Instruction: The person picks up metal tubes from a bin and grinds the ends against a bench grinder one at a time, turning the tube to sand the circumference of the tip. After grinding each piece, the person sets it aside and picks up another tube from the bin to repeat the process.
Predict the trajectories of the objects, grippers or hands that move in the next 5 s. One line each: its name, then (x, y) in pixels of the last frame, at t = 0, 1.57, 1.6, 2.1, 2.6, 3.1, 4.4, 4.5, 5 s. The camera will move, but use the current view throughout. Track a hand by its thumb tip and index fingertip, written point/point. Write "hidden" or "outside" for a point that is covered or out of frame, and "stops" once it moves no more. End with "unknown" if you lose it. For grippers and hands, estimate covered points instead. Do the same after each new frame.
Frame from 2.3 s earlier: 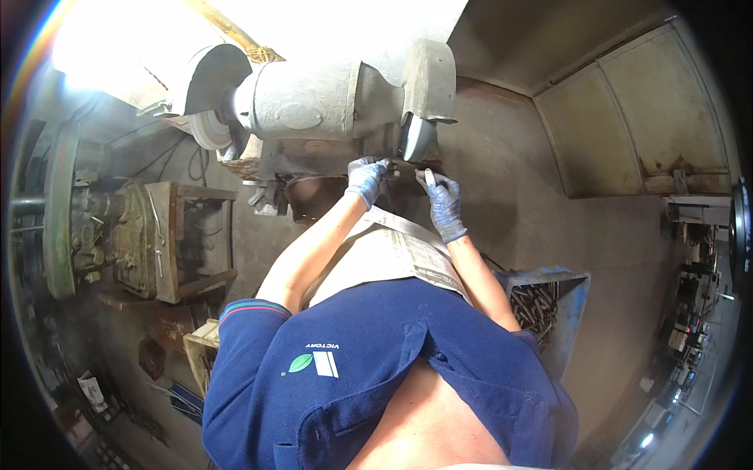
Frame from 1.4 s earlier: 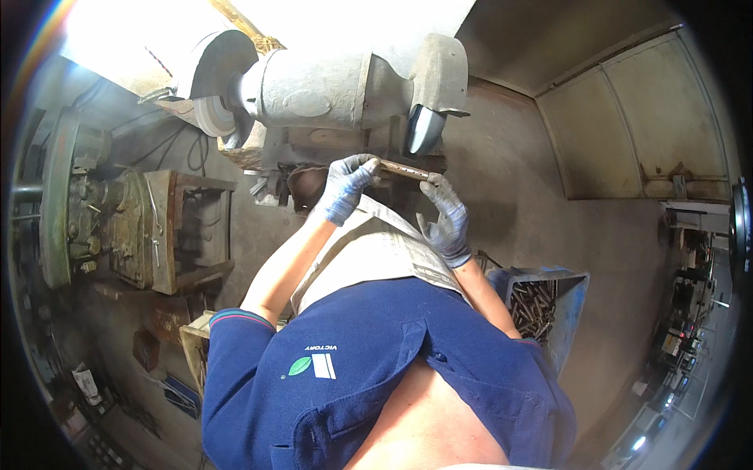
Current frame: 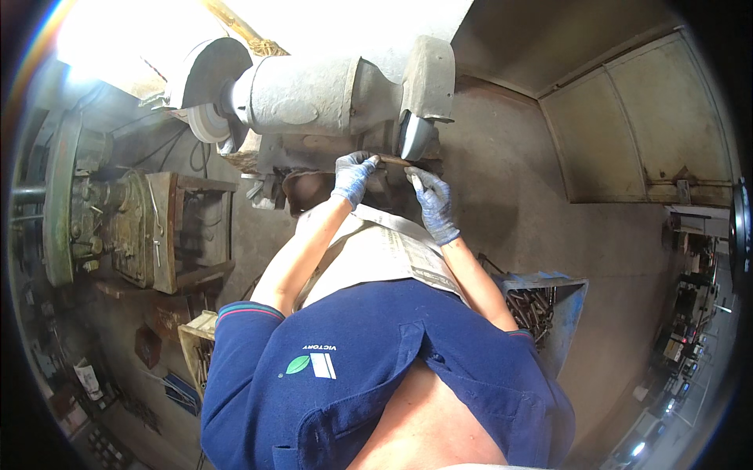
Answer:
rusty metal tube: (394, 161) (451, 225) (461, 235) hidden hidden hidden hidden hidden hidden
rusty metal tube: hidden hidden hidden hidden hidden hidden (341, 275) (359, 271) (384, 238)
left hand: (379, 157)/(381, 159) (399, 209)/(402, 209) (398, 214)/(400, 216) (370, 269)/(372, 266) (260, 315)/(259, 308) (240, 324)/(239, 323) (325, 273)/(338, 265) (345, 269)/(357, 264) (365, 238)/(367, 229)
right hand: (411, 179)/(410, 172) (450, 262)/(463, 243) (457, 271)/(471, 253) (528, 317)/(533, 314) (413, 275)/(409, 269) (366, 271)/(363, 264) (362, 307)/(358, 289) (377, 300)/(375, 283) (411, 256)/(404, 250)

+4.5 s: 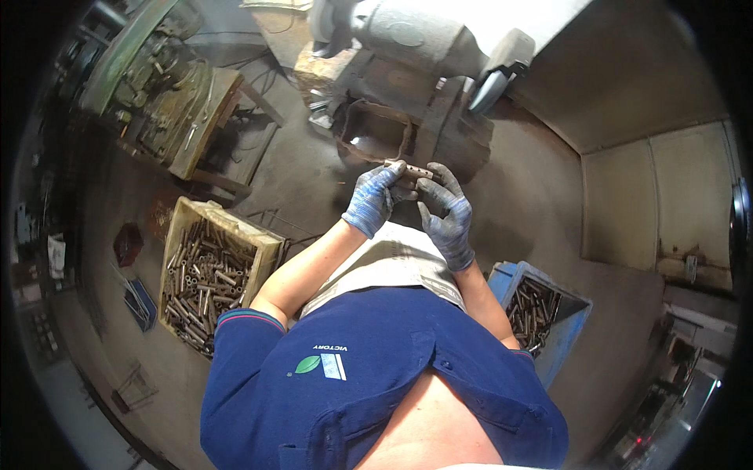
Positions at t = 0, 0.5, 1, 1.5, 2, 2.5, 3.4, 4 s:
rusty metal tube: (411, 169) (440, 155) (454, 134) (475, 127) (473, 129) (459, 118) (452, 113) (467, 117)
left hand: (397, 165)/(408, 167) (423, 152)/(426, 147) (435, 132)/(438, 130) (458, 119)/(461, 119) (463, 122)/(465, 123) (446, 111)/(447, 112) (437, 108)/(439, 109) (447, 101)/(447, 111)
right hand: (417, 202)/(423, 182) (460, 177)/(456, 169) (464, 152)/(465, 143) (483, 149)/(487, 140) (486, 145)/(489, 139) (470, 135)/(471, 133) (463, 133)/(464, 126) (468, 150)/(481, 130)

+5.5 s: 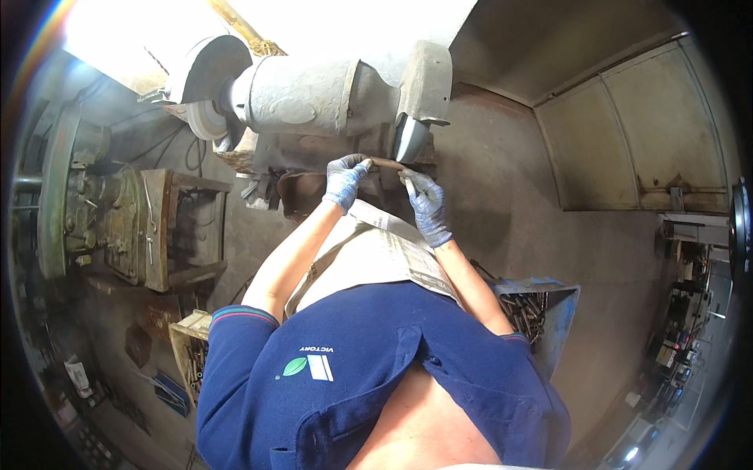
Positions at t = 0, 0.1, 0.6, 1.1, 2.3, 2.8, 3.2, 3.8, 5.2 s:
left hand: (371, 161)/(374, 163) (377, 162)/(380, 164) (377, 159)/(377, 162) (369, 174)/(372, 170) (346, 295)/(346, 288) (215, 348)/(213, 343) (247, 340)/(246, 338) (248, 338)/(247, 336) (305, 262)/(312, 260)
right hand: (404, 183)/(404, 175) (412, 183)/(411, 177) (410, 179)/(408, 174) (406, 200)/(406, 183) (455, 278)/(456, 271) (387, 272)/(383, 264) (359, 276)/(354, 271) (353, 267)/(351, 263) (336, 293)/(333, 283)

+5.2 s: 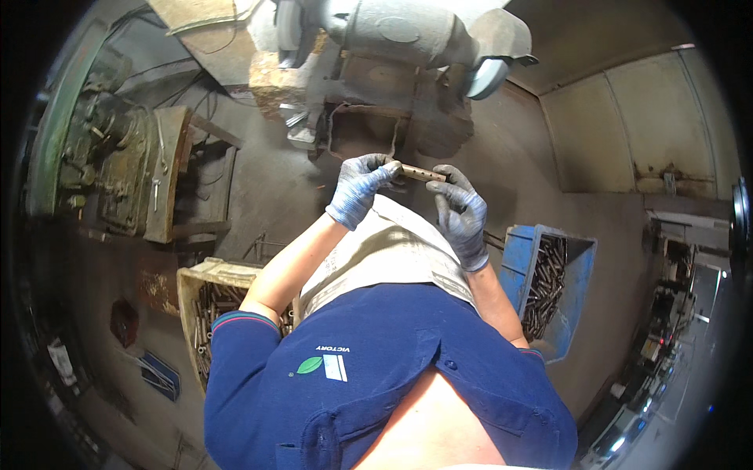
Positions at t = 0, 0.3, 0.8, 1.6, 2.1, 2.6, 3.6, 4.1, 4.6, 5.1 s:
rusty metal tube: (420, 174) (443, 159) (471, 119) (466, 112) (452, 106) (451, 107) (476, 113) (469, 112) (448, 103) (466, 109)
left hand: (395, 166)/(399, 166) (425, 154)/(428, 152) (452, 119)/(451, 119) (454, 107)/(456, 108) (438, 103)/(439, 105) (437, 102)/(438, 107) (452, 108)/(453, 107) (457, 104)/(458, 106) (432, 98)/(433, 99) (441, 101)/(443, 103)
right hand: (431, 196)/(431, 184) (462, 178)/(459, 168) (488, 136)/(488, 127) (484, 127)/(482, 122) (470, 122)/(466, 117) (472, 122)/(465, 120) (484, 150)/(495, 126) (487, 129)/(482, 123) (466, 120)/(462, 113) (476, 142)/(483, 121)

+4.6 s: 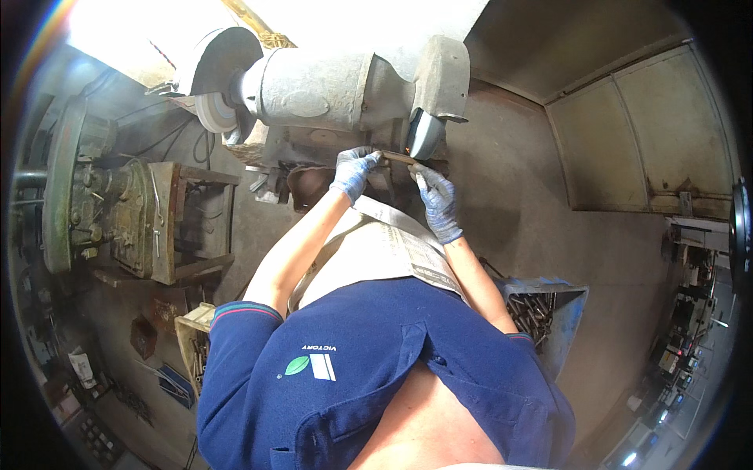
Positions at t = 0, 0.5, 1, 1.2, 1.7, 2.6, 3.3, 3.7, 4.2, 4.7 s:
rusty metal tube: (398, 157) (404, 175) (421, 177) (421, 170) (416, 164) (402, 158) (423, 199) (518, 305) hidden hidden
left hand: (381, 154)/(383, 154) (377, 167)/(381, 168) (400, 172)/(401, 172) (398, 167)/(401, 167) (399, 159)/(400, 161) (383, 153)/(384, 155) (396, 195)/(399, 185) (387, 253)/(383, 251) (359, 281)/(355, 280) (249, 318)/(249, 312)
right hand: (418, 176)/(414, 167) (413, 214)/(420, 189) (435, 205)/(436, 188) (435, 197)/(437, 183) (426, 186)/(430, 174) (417, 179)/(413, 172) (424, 240)/(435, 218) (507, 321)/(523, 318) (405, 274)/(411, 263) (375, 277)/(373, 272)

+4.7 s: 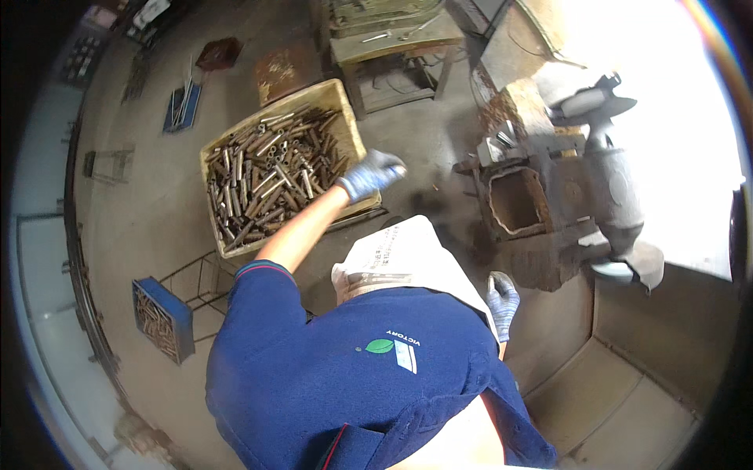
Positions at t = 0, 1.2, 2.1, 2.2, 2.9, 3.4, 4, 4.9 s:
rusty metal tube: hidden (322, 123) (541, 282) (545, 286) (576, 277) (581, 277) (576, 261) (575, 257)
left hand: (403, 172)/(403, 170) (326, 122)/(324, 128) (537, 282)/(530, 280) (542, 284)/(535, 282) (572, 258)/(570, 259) (581, 263)/(580, 264) (574, 247)/(573, 249) (574, 243)/(572, 244)
right hand: (490, 280)/(492, 276) (496, 266)/(499, 263) (534, 297)/(539, 290) (537, 300)/(542, 293) (569, 294)/(576, 290) (571, 294)/(576, 291) (571, 279)/(575, 276) (573, 277)/(570, 271)

